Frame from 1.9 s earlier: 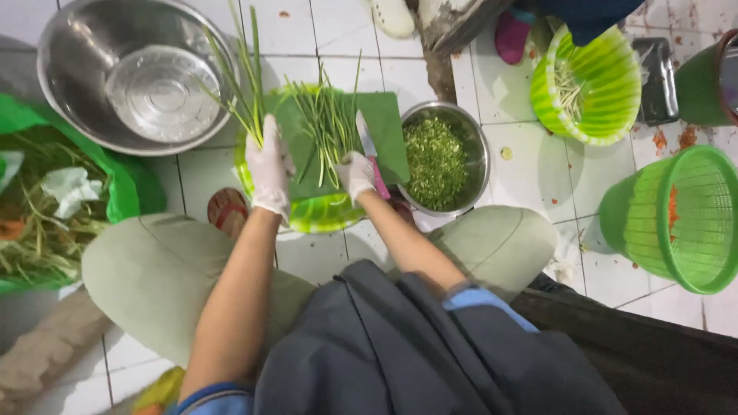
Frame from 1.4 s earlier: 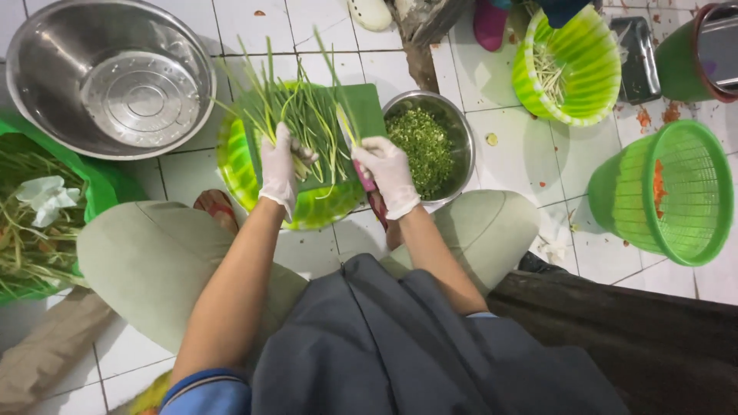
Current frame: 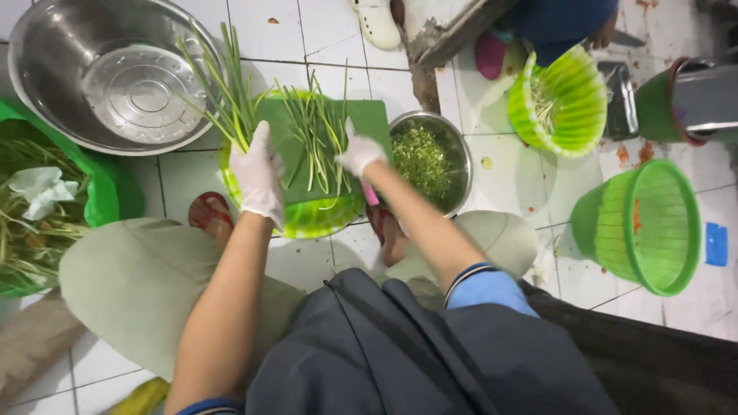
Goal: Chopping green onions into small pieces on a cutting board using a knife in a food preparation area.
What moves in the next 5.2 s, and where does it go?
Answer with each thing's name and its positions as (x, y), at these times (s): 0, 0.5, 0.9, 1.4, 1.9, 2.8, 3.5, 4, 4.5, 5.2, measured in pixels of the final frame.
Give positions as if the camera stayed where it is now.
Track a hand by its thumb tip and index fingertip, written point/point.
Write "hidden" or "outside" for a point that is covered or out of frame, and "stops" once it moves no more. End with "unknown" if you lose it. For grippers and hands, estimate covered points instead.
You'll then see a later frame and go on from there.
bunch of green onions: (236, 110) (294, 118) (322, 123) (283, 118) (277, 133) (282, 137) (276, 133) (283, 125) (246, 122) (293, 137)
green onion stalk: (344, 121) (362, 127) (346, 140) hidden hidden hidden hidden hidden hidden hidden
left hand: (265, 121)/(260, 136) (314, 127)/(315, 148) (336, 137)/(331, 146) (305, 133)/(294, 138) (293, 143)/(291, 152) (308, 140)/(277, 149) (302, 137)/(296, 149) (307, 131)/(303, 140) (278, 137)/(278, 158) (314, 157)/(299, 160)
right hand: (329, 164)/(348, 125) (363, 164)/(364, 170) (340, 172)/(348, 159) (364, 164)/(365, 167) (350, 186)/(352, 186) (336, 160)/(333, 160) (357, 173)/(358, 172) (346, 161)/(343, 163) (344, 170)/(343, 170) (333, 177)/(336, 172)

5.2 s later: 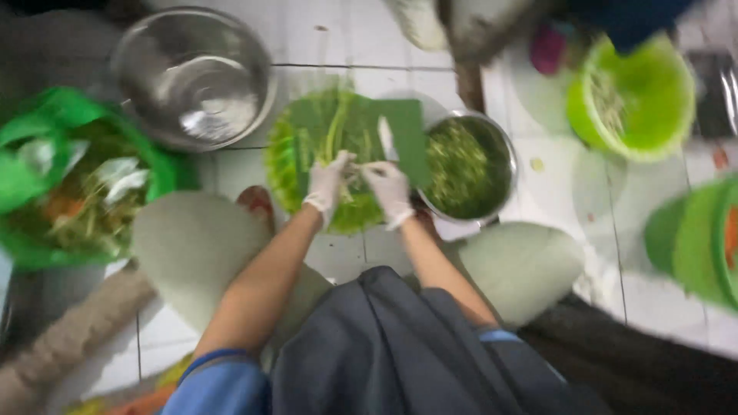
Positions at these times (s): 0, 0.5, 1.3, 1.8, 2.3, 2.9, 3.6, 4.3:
bunch of green onions: (330, 133) (311, 134) (306, 145) (259, 135) (257, 131) (261, 138) stops
left hand: (348, 152)/(335, 156) (327, 149)/(329, 160) (326, 168)/(318, 174) (289, 155)/(282, 159) (294, 152)/(285, 153) (304, 159)/(291, 158) (300, 163)/(287, 156) (306, 163)/(292, 164)
right hand: (364, 170)/(367, 166) (403, 150)/(402, 154) (381, 128)/(385, 133) (437, 215)/(443, 213) (433, 220)/(439, 223) (305, 158)/(312, 154) (325, 119)/(320, 122) (311, 130)/(318, 134)

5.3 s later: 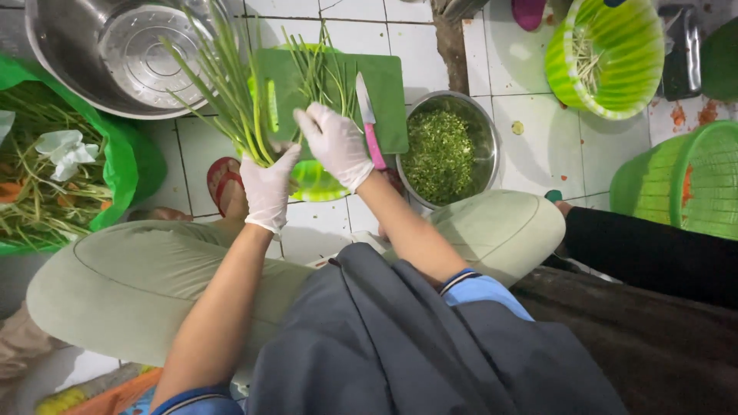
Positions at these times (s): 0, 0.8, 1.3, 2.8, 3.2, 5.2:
bunch of green onions: (242, 110) (240, 111) (251, 107) (351, 132) (316, 134) (294, 69)
left hand: (297, 142)/(280, 144) (295, 140)/(276, 141) (299, 143)/(282, 143) (372, 175)/(354, 176) (350, 155)/(333, 145) (315, 85)/(325, 110)
right hand: (297, 114)/(308, 127) (298, 121)/(299, 127) (317, 109)/(324, 109) (398, 127)/(382, 142) (373, 143)/(364, 146) unknown

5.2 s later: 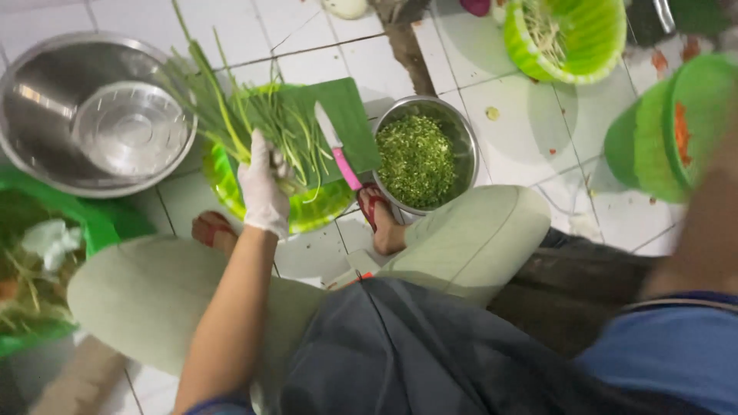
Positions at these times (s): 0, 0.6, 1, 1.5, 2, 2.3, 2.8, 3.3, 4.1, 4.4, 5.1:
bunch of green onions: (228, 121) (228, 140) (192, 152) (215, 145) (261, 135) (245, 134) (218, 150) (251, 130) (199, 148) (206, 143) (240, 138)
green onion stalk: hidden hidden (309, 130) (303, 126) (285, 126) hidden hidden hidden hidden hidden hidden
left hand: (254, 131)/(271, 151) (253, 148)/(258, 157) (226, 153)/(227, 167) (247, 151)/(253, 166) (293, 153)/(295, 160) (275, 154)/(273, 168) (245, 165)/(249, 172) (272, 148)/(275, 157) (231, 157)/(230, 167) (237, 151)/(239, 171) (263, 147)/(267, 162)

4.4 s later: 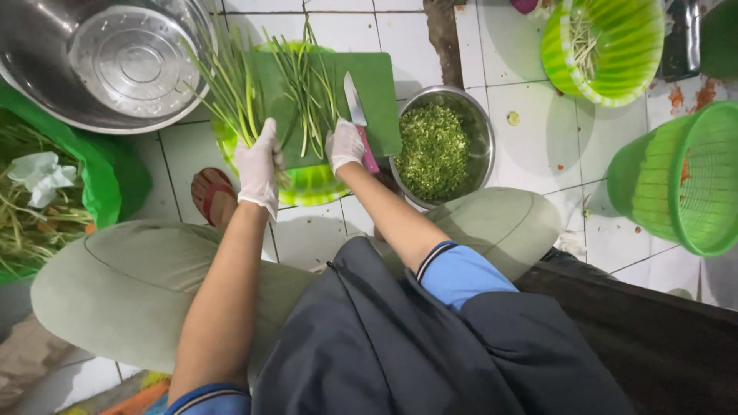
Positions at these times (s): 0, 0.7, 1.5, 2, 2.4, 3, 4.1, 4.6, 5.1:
bunch of green onions: (240, 104) (273, 103) (273, 106) (229, 99) (243, 98) (247, 102) (254, 96) (253, 99) (234, 105)
green onion stalk: hidden hidden (340, 95) (334, 90) (335, 95) (351, 86) hidden hidden hidden
left hand: (271, 118)/(269, 140) (295, 117)/(295, 134) (298, 121)/(296, 134) (265, 113)/(263, 131) (276, 111)/(274, 127) (282, 116)/(287, 126) (299, 117)/(292, 119) (288, 109)/(279, 123) (280, 113)/(265, 122)
right hand: (329, 130)/(337, 127) (365, 136)/(367, 137) (305, 160)/(309, 153) (338, 123)/(346, 123) (346, 122)/(347, 126) (350, 131)/(356, 135) (299, 156)/(302, 155) (303, 108)/(292, 106) (313, 123)/(297, 144)

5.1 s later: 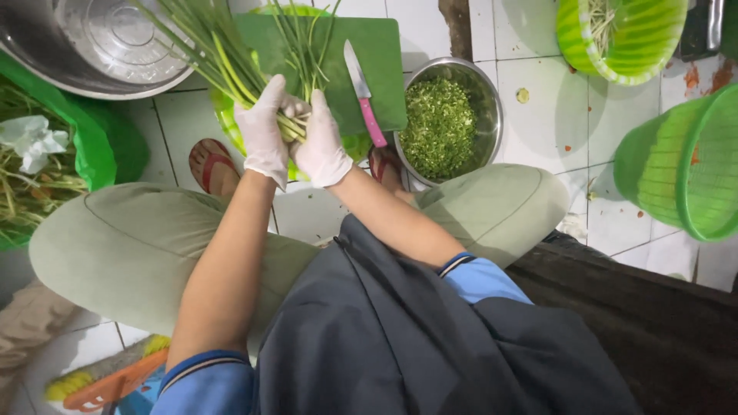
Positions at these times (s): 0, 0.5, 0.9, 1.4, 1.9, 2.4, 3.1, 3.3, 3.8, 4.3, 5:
bunch of green onions: (231, 67) (191, 67) (194, 63) (245, 60) (202, 66) (231, 51) (196, 67) (199, 64) (234, 62) (235, 58) (193, 64)
green onion stalk: hidden (320, 26) (320, 26) (320, 26) (320, 26) (320, 26) (320, 26) (315, 53) (336, 50) (275, 74) hidden
left hand: (281, 76)/(264, 87) (235, 71)/(230, 85) (235, 72)/(245, 102) (284, 80)/(284, 85) (250, 77)/(237, 91) (277, 79)/(281, 89) (244, 83)/(240, 93) (248, 82)/(247, 99) (275, 81)/(275, 92) (281, 90)/(271, 89) (247, 88)/(239, 86)
right hand: (315, 90)/(298, 113) (339, 93)/(338, 99) (338, 117)/(340, 114) (300, 114)/(303, 102) (315, 63)/(320, 57) (316, 89)/(317, 82) (307, 110)/(315, 110) (314, 116)/(318, 115) (337, 99)/(341, 95) (284, 121)/(285, 110) (307, 104)/(321, 90)

